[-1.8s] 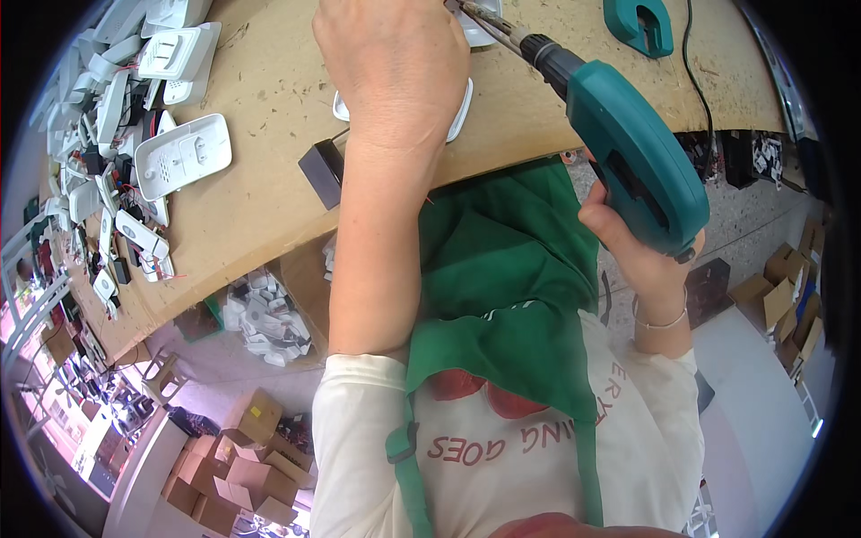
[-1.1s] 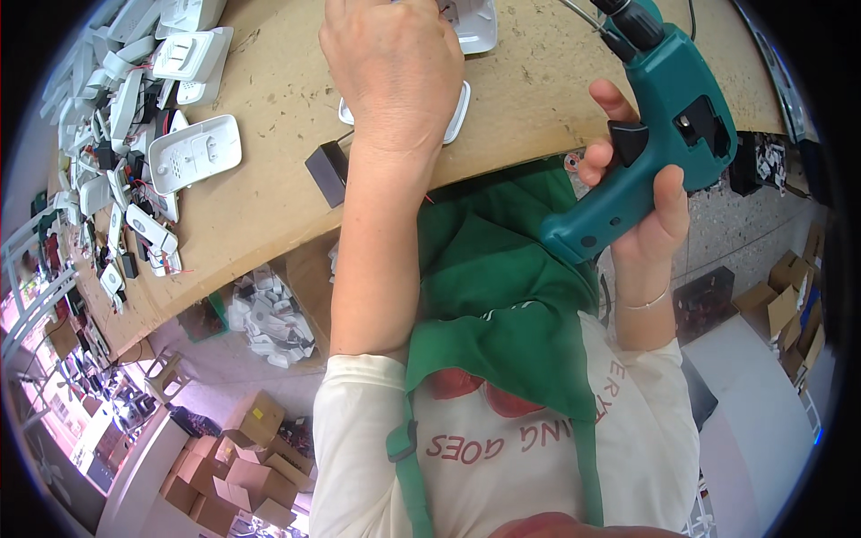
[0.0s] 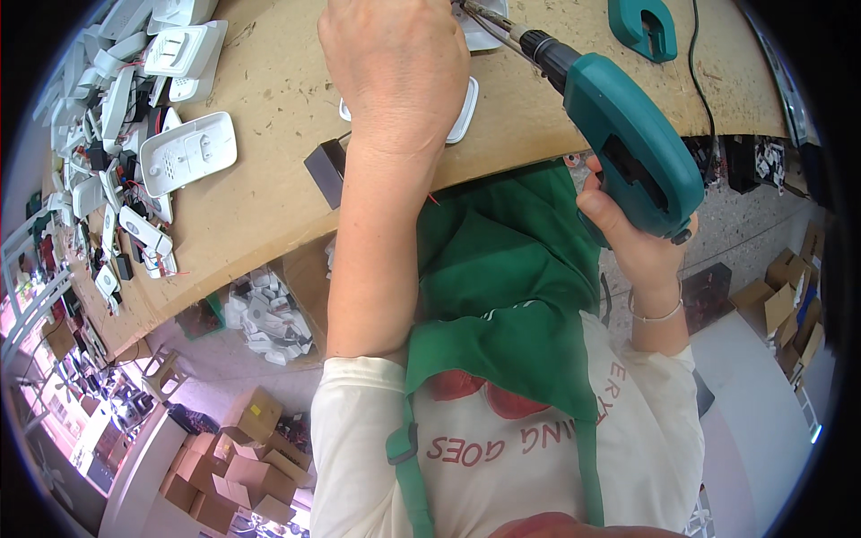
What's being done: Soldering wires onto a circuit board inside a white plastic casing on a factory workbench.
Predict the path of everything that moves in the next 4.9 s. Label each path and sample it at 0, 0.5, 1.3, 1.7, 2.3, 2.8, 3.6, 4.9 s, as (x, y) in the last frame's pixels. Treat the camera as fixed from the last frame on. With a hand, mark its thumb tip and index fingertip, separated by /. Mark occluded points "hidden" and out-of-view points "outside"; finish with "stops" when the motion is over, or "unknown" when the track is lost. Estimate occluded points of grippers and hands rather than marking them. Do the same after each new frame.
teal soldering gun: (627, 139) (611, 41) (639, 39) outside outside outside outside outside
deep white casing shell with red wires: (479, 24) (479, 24) (479, 24) (479, 24) outside outside outside outside
white casing cover with circuit board: (410, 108) (410, 108) (410, 108) (410, 108) (410, 108) (410, 108) outside (450, 8)
right hand: (577, 182)/(599, 131) (565, 102)/(585, 57) (581, 88)/(593, 36) outside outside outside outside outside

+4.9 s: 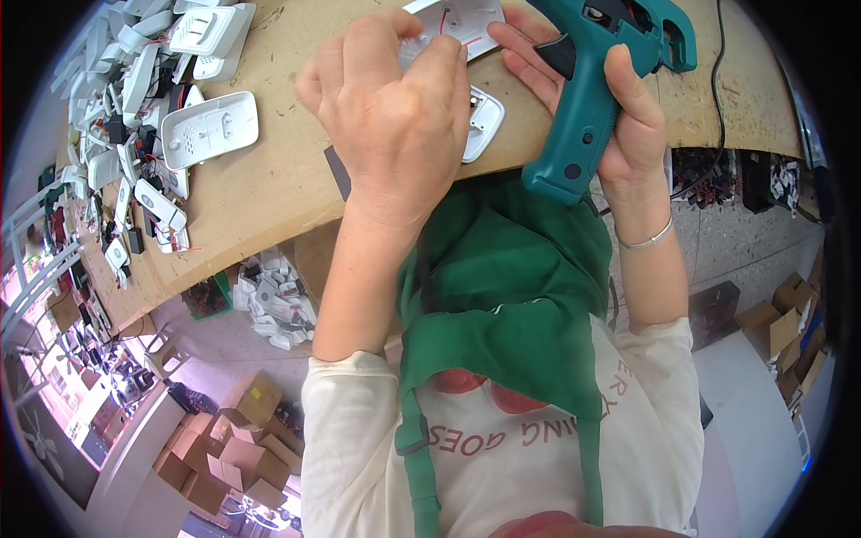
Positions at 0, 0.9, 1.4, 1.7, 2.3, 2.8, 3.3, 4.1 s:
teal soldering gun: (597, 59) (676, 159) (667, 134) (667, 115) (661, 93) (654, 92) (653, 88) (673, 76)
deep white casing shell with red wires: (452, 27) (473, 20) (472, 16) (465, 14) (456, 11) stops
left hand: (457, 57)/(451, 44) (460, 31)/(455, 27) (456, 28)/(451, 22) (453, 28)/(446, 20) (441, 25)/(439, 17) (440, 27)/(437, 20) stops
right hand: (625, 41)/(546, 7) (634, 222)/(648, 154) (630, 199)/(640, 148) (631, 187)/(643, 140) (629, 170)/(645, 124) (631, 172)/(648, 123) (641, 176)/(654, 93) (648, 166)/(660, 83)

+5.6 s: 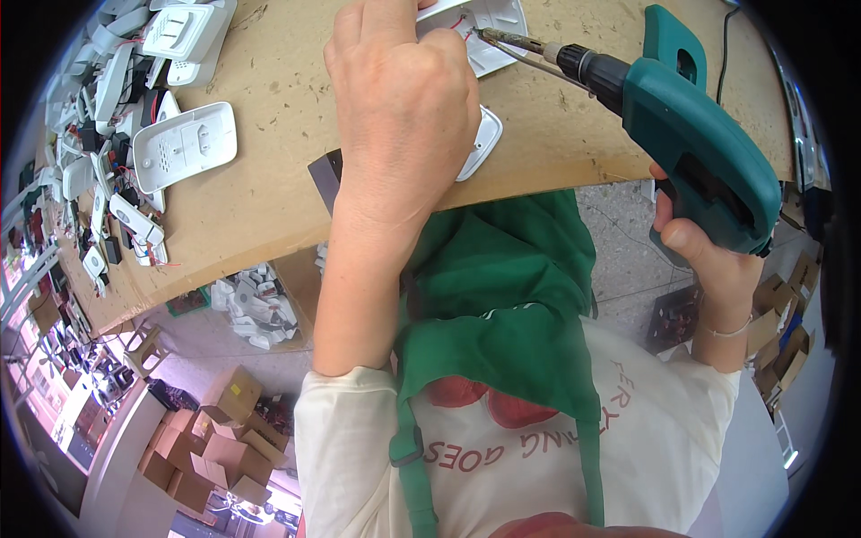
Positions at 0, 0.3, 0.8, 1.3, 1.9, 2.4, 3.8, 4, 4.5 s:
teal soldering gun: (696, 148) (694, 144) (689, 143) (700, 162) (698, 172) (692, 158) (727, 163) (746, 163) (652, 110)
deep white casing shell with red wires: (472, 36) (473, 36) (471, 37) (473, 40) (476, 39) (475, 40) (465, 36) (475, 37) (492, 52)
black battery holder: (327, 179) (327, 179) (327, 179) (327, 179) (327, 179) (327, 179) (327, 179) (327, 179) (371, 199)
left hand: (452, 54)/(450, 50) (449, 54)/(449, 52) (447, 52)/(445, 54) (449, 56)/(449, 54) (451, 57)/(451, 55) (451, 60)/(453, 56) (449, 60)/(450, 56) (460, 62)/(459, 51) (456, 151)/(430, 94)
right hand: (658, 235)/(674, 162) (655, 229)/(673, 166) (649, 230)/(670, 167) (657, 244)/(673, 177) (653, 248)/(670, 176) (650, 238)/(669, 168) (687, 256)/(700, 160) (749, 235)/(692, 102) (694, 119)/(606, 37)

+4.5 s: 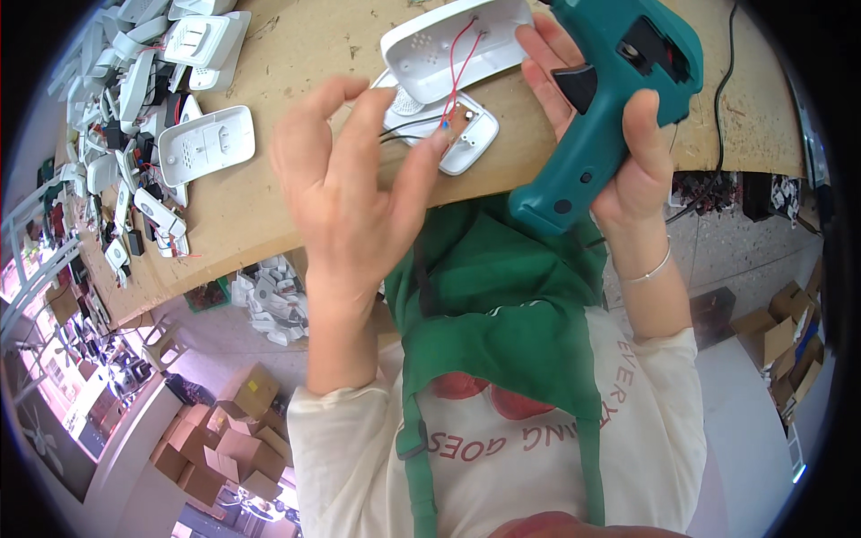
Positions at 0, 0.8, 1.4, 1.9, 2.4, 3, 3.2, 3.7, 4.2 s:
teal soldering gun: (619, 83) (634, 125) (644, 127) (684, 241) (673, 208) (672, 201) (672, 201) (678, 204) (680, 222)
deep white casing shell with red wires: (455, 47) (490, 42) (511, 49) (513, 52) (520, 65) stops
white casing cover with circuit board: (441, 129) (469, 120) (484, 132) stops
black battery holder: (363, 192) (428, 219) stops
left hand: (430, 142)/(395, 91) (470, 109)/(454, 72) (500, 83)/(491, 60) (500, 61)/(496, 53) (498, 57)/(494, 59) stops
right hand: (652, 80)/(573, 20) (680, 144)/(603, 50) (685, 139)/(612, 60) (637, 298)/(662, 217) (615, 266)/(657, 193) (611, 262)/(650, 196) (611, 264)/(650, 198) (616, 268)/(660, 199) (623, 279)/(653, 228)

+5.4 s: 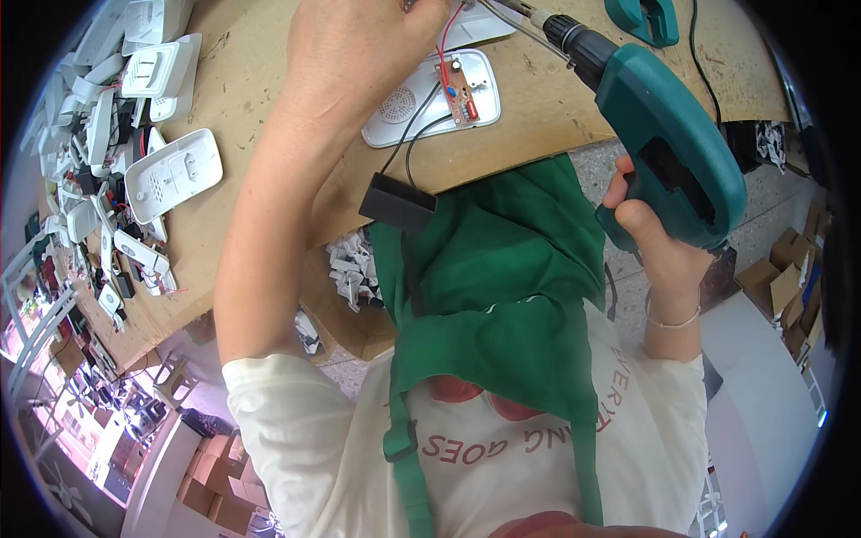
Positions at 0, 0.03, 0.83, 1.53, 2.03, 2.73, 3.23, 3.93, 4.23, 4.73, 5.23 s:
teal soldering gun: (666, 141) (665, 141) (660, 134) (662, 138) (717, 180) (735, 178) (682, 150) (184, 250) (172, 146) (259, 16) (298, 24)
deep white casing shell with red wires: (464, 22) (464, 21) (464, 22) (461, 21) (456, 18) (424, 8) (393, 27) stops
white casing cover with circuit board: (432, 100) (432, 100) (432, 100) (432, 100) (432, 100) (423, 99) (417, 120) stops
dark metal tweezers: hidden hidden hidden hidden hidden hidden hidden hidden hidden (502, 1) (426, 1)
left hand: outside outside outside outside outside (430, 44)/(406, 17) (572, 278)/(599, 183) (303, 199)/(252, 173) (327, 158)/(238, 122) (395, 78)/(326, 41) (403, 72)/(337, 27)
right hand: (608, 208)/(626, 161) (607, 207)/(626, 162) (603, 200)/(622, 161) (607, 204)/(626, 162) (689, 252)/(682, 143) (730, 244)/(705, 137) (618, 251)/(656, 150) unknown

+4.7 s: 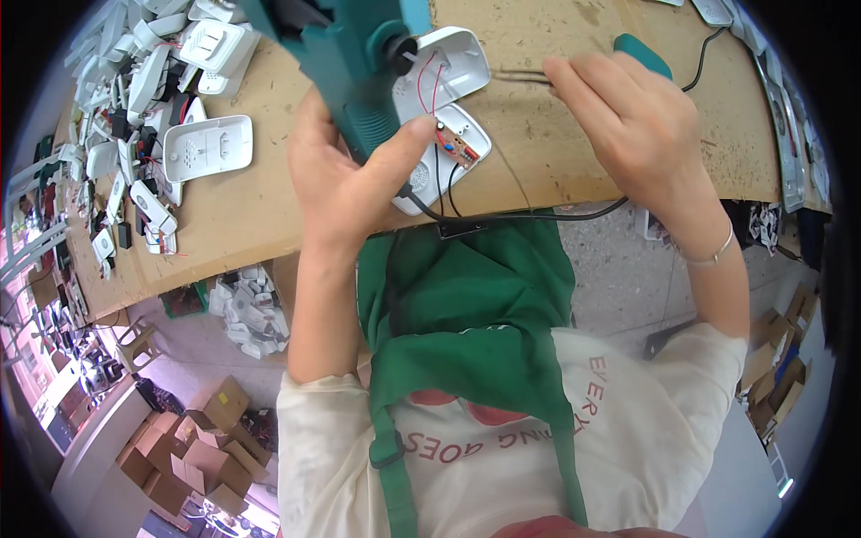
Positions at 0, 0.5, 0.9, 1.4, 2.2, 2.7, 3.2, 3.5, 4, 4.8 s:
teal soldering gun: (336, 47) (362, 61) (366, 64) (370, 62) (352, 61) (356, 59) (354, 58) (350, 61) (354, 60) (358, 61)
dark metal tweezers: (522, 77) (464, 65) (453, 69) (469, 72) (453, 75) (458, 78) (448, 74) (445, 70) stops
left hand: (426, 127)/(380, 83) (433, 122)/(391, 73) (428, 109)/(384, 65) (427, 107)/(386, 70) (414, 109)/(380, 74) (419, 106)/(384, 75) (418, 107)/(385, 78) (419, 110)/(374, 85) (420, 116)/(372, 90) (421, 117)/(376, 88)
right hand: (583, 100)/(559, 67) (516, 78)/(486, 50) (509, 98)/(502, 84) (518, 91)/(499, 72) (488, 104)/(482, 85) (489, 104)/(491, 102) (476, 101)/(479, 91) (487, 93)/(489, 91) (494, 98)/(499, 95) (500, 88)/(502, 80)

